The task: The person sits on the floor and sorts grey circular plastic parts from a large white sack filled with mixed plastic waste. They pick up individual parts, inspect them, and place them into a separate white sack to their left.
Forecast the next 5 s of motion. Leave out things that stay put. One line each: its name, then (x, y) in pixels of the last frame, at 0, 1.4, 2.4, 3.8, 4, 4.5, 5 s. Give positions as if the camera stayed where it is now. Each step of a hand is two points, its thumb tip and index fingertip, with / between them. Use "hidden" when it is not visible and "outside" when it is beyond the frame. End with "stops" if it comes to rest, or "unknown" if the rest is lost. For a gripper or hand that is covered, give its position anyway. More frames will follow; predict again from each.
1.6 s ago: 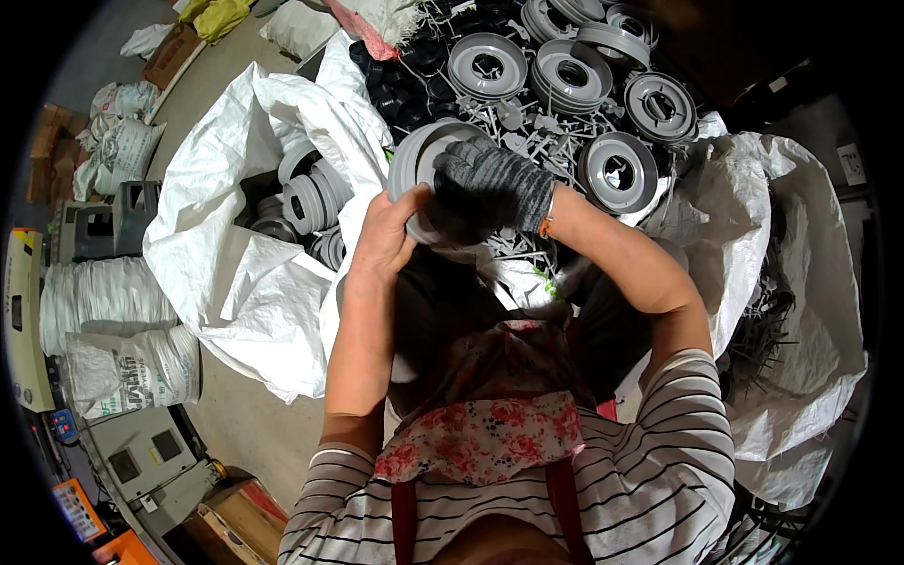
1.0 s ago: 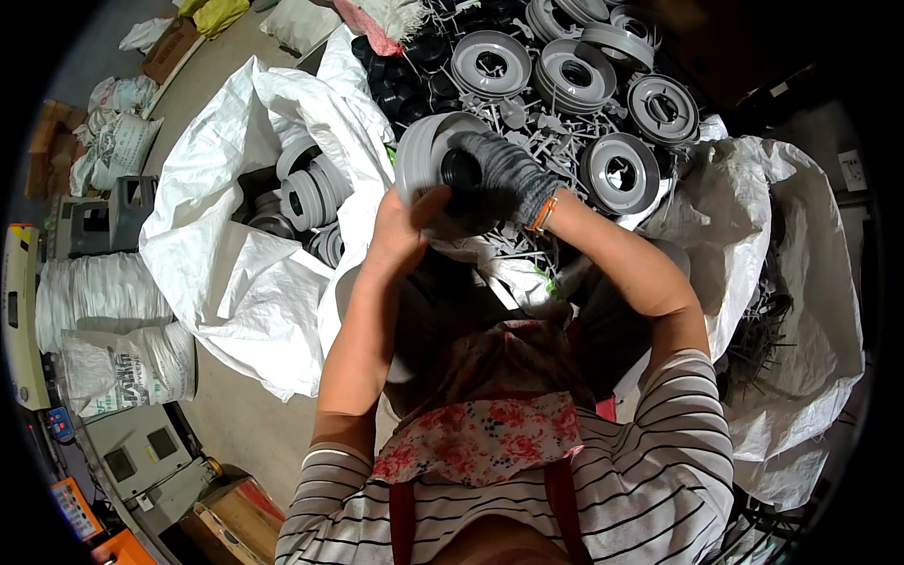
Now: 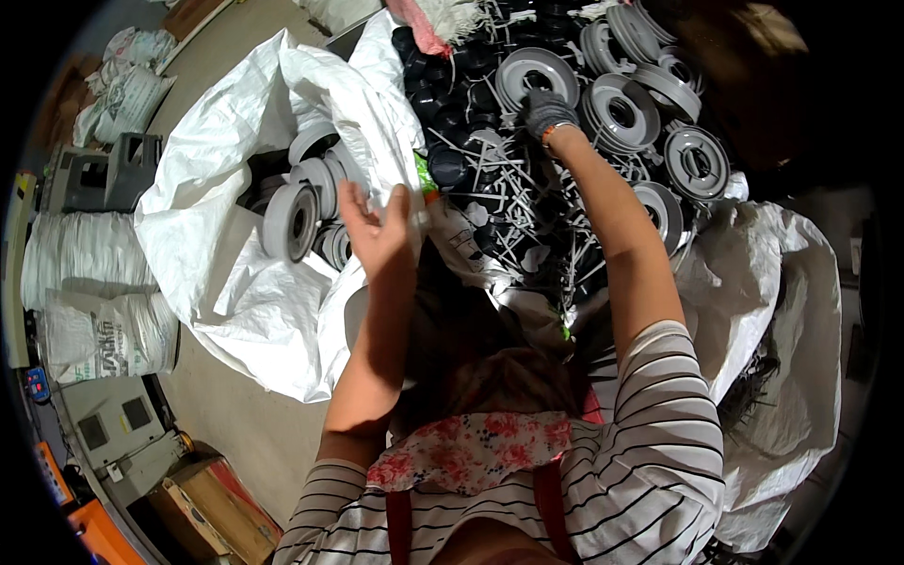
grey plastic ring: (290, 222) (336, 259) stops
grey plastic ring: (535, 81) (489, 196) (291, 193) (305, 205) stops
grey plastic ring: (617, 120) (617, 120) (620, 122) (541, 210) (528, 218) (530, 206) (519, 225)
grey plastic ring: (623, 110) (623, 110) (627, 111) (566, 209) (557, 212) (559, 199) (543, 218)
left hand: (388, 189)/(351, 181) (485, 211)/(489, 199) (416, 184)/(342, 168) (530, 188)/(550, 201) (510, 178)/(542, 205) (519, 187)/(520, 192) (498, 179)/(520, 200)
right hand: (525, 116)/(528, 109) (494, 229)/(504, 162) (599, 130)/(600, 124) (560, 202)/(556, 199) (548, 228)/(556, 221) (559, 204)/(556, 197) (546, 230)/(556, 229)

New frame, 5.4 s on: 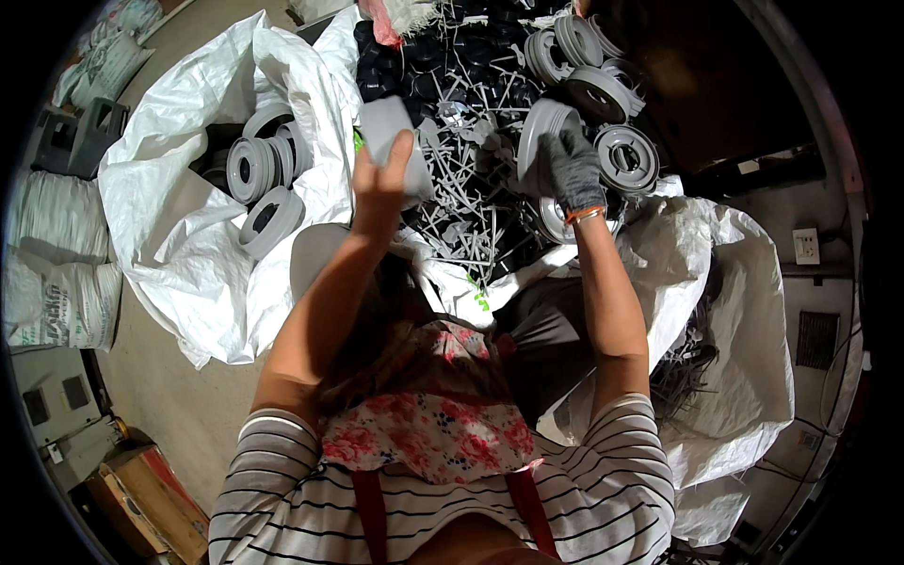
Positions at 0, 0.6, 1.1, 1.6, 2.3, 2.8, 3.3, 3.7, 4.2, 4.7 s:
grey plastic ring: (394, 148) (357, 145) (421, 149) (426, 173) (422, 170) (265, 110) (221, 179) stops
grey plastic ring: (547, 144) (560, 173) (560, 173) (560, 173) (560, 173) (562, 171) (367, 158) (345, 148) (413, 161) (442, 181)
black plastic cap: hidden hidden (438, 153) (435, 174) (432, 176) (324, 172) (219, 179) stops
black plastic cap: hidden hidden hidden hidden hidden hidden hidden hidden (429, 161) (450, 188)
left hand: (418, 151)/(401, 139) (374, 141)/(361, 141) (411, 154)/(417, 145) (427, 178)/(429, 170) (437, 196)/(438, 176) (348, 133)/(271, 125) (352, 147)/(363, 152) (364, 146)/(359, 145) (401, 162)/(414, 156) (426, 182)/(436, 173)
right hand: (544, 140)/(551, 144) (417, 118)/(435, 109) (440, 154)/(450, 125) (430, 203)/(460, 144) (439, 183)/(448, 180) (492, 173)/(519, 157) (407, 155)/(394, 129) (395, 162)/(398, 135) (423, 188)/(436, 126) (443, 211)/(446, 163)

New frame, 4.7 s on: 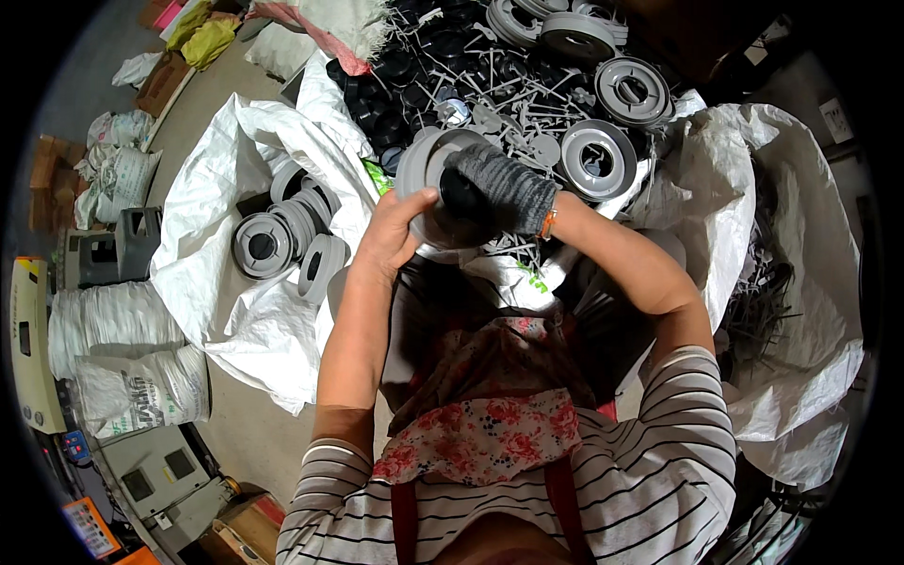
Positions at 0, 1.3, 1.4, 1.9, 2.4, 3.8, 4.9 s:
grey plastic ring: (448, 184) (312, 194) stops
grey plastic ring: (596, 160) (591, 152) (542, 134) (438, 160) (457, 155) (446, 174) (436, 181)
black plastic cap: hidden hidden hidden hidden (467, 149) (460, 171) (450, 177)
left hand: (430, 191)/(440, 178) (402, 178)/(370, 166) (423, 176)/(406, 166) (434, 158)/(438, 160) (442, 169)/(452, 165) (443, 190)/(447, 187) (439, 194)/(436, 178)
right hand: (462, 211)/(448, 164) (551, 175)/(565, 133) (521, 174)/(525, 132) (632, 111)/(644, 109) (487, 163)/(489, 138) (454, 196)/(462, 158) (449, 191)/(443, 181)

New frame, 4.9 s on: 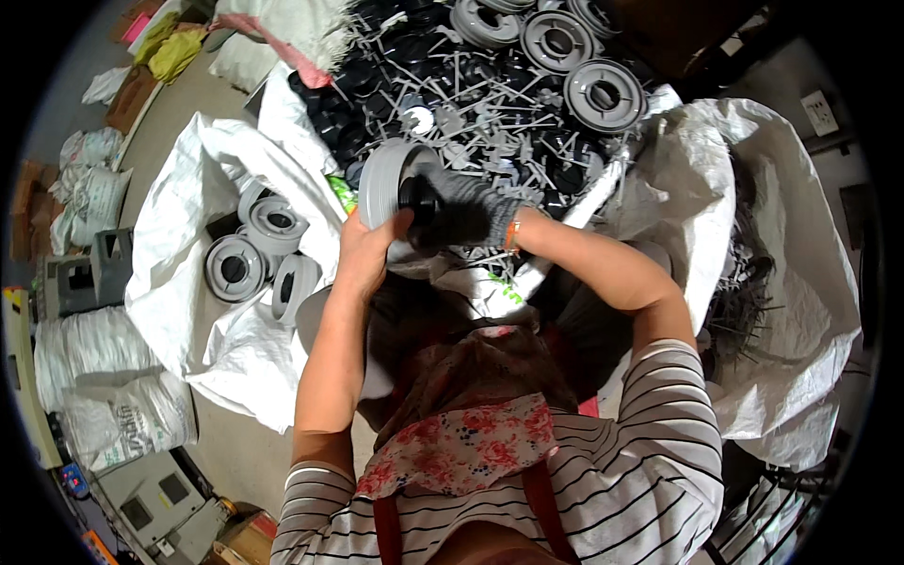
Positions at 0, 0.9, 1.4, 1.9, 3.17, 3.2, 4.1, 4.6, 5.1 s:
grey plastic ring: (403, 198) (280, 224) (280, 224) (280, 224) (280, 224) (280, 224) (280, 224) hidden hidden
grey plastic ring: (605, 95) (408, 178) (366, 189) (394, 187) (408, 186) (408, 188) (267, 257) stops
grey plastic ring: hidden (609, 91) (609, 91) (609, 91) (609, 91) (609, 91) (618, 98) (452, 145) (428, 159)
grey plastic ring: (558, 42) (558, 42) (558, 42) (558, 42) (558, 42) (558, 42) (558, 42) (547, 22) (544, 55)
left hand: (406, 214)/(402, 197) (361, 190)/(382, 177) (367, 196)/(362, 183) (375, 191)/(386, 183) (409, 218)/(409, 198) (411, 218)/(408, 199) (380, 197)/(379, 195) (435, 195)/(417, 177) (436, 199)/(422, 179)
right hand: (416, 212)/(409, 200) (454, 124)/(457, 114) (525, 127)/(521, 108) (431, 162)/(428, 146) (412, 198)/(424, 183) (412, 204)/(418, 173) (588, 106)/(605, 101) (543, 47)/(564, 31) (570, 51)/(579, 32)

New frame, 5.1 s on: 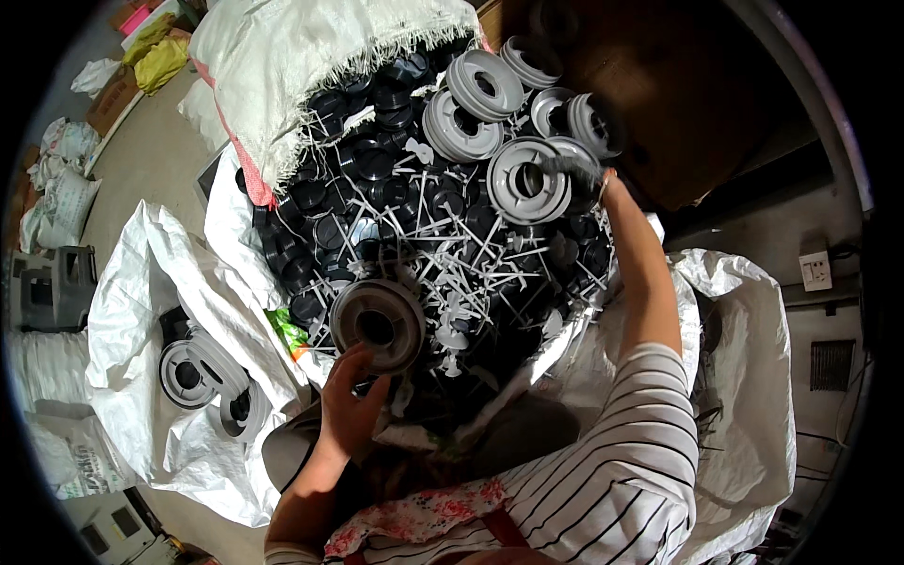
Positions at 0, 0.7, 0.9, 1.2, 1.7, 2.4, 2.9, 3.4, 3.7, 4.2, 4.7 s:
grey plastic ring: (528, 179) (464, 333) (480, 321) (480, 321) (480, 321) hidden hidden hidden hidden hidden hidden
grey plastic ring: (484, 85) (490, 84) (502, 111) (411, 137) (305, 269) (305, 269) (305, 269) (305, 269) (305, 269) (305, 269) hidden
grey plastic ring: (462, 127) (462, 127) (454, 123) (431, 153) (386, 219) stops
grey plastic ring: (595, 124) (595, 124) (595, 124) (595, 124) (594, 152) (434, 200) (495, 208) stops
grey plastic ring: (555, 113) (555, 113) (555, 113) (555, 113) (559, 116) (505, 158) (441, 212) stops
white woven sack: (188, 367) (188, 367) (188, 367) (188, 367) (188, 367) (188, 367) (210, 374) (171, 369) (190, 369) (135, 402) (173, 386)
left hand: (380, 380)/(368, 353) (339, 350)/(344, 339) (364, 363)/(353, 341) (358, 359)/(349, 335) (359, 373)/(339, 347) (231, 402)/(211, 384) (188, 425)/(180, 434) (131, 440)/(110, 450) (138, 458)/(137, 457) unknown
right hand: (560, 171)/(575, 144) (445, 141)/(473, 95) (451, 152)/(467, 127) (416, 193)/(412, 186) (541, 156)/(541, 148) (370, 302)/(364, 257) (251, 345)/(276, 309) (183, 304)/(184, 300) (207, 326)/(209, 320) (187, 314)/(190, 287) (262, 306)/(248, 267)

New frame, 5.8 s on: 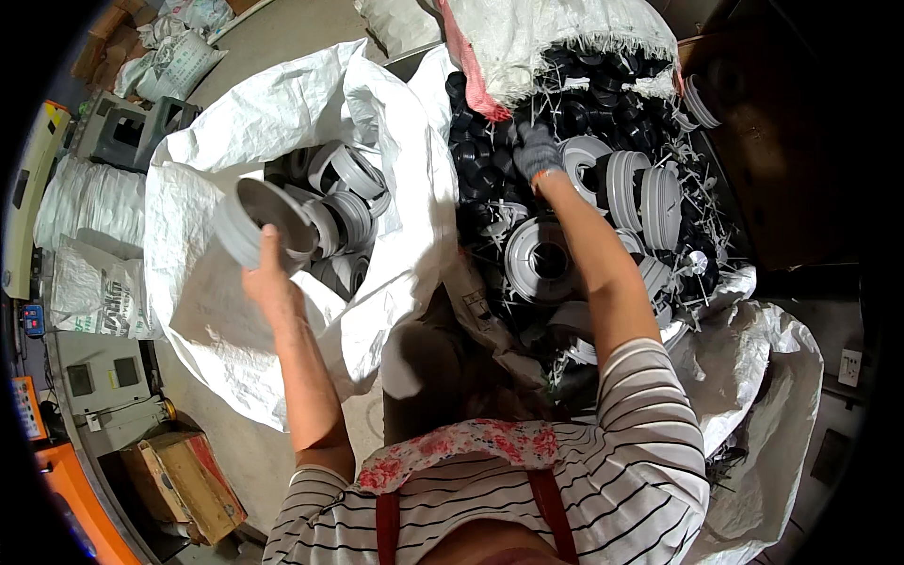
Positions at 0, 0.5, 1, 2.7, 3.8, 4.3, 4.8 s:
grey plastic ring: (583, 171) (583, 171) (583, 171) (583, 171) (444, 213) (482, 217) (489, 253)
grey plastic ring: (266, 226) (437, 250) (490, 301) (480, 285) hidden hidden hidden
black plastic cap: hidden (554, 229) (502, 305) (494, 284) hidden hidden hidden
black plastic cap: hidden hidden hidden hidden hidden (505, 235) (511, 291)
left hand: (271, 227)/(268, 225) (438, 274)/(441, 258) (472, 321)/(479, 300) (487, 341)/(482, 299) (473, 246)/(465, 237) (478, 258)/(488, 238) (491, 313)/(499, 296)
right hand: (522, 148)/(522, 130) (576, 221)/(576, 204) (498, 327)/(495, 275) (493, 321)/(496, 305) (518, 204)/(522, 195) (495, 265)/(516, 200) (511, 314)/(501, 276)

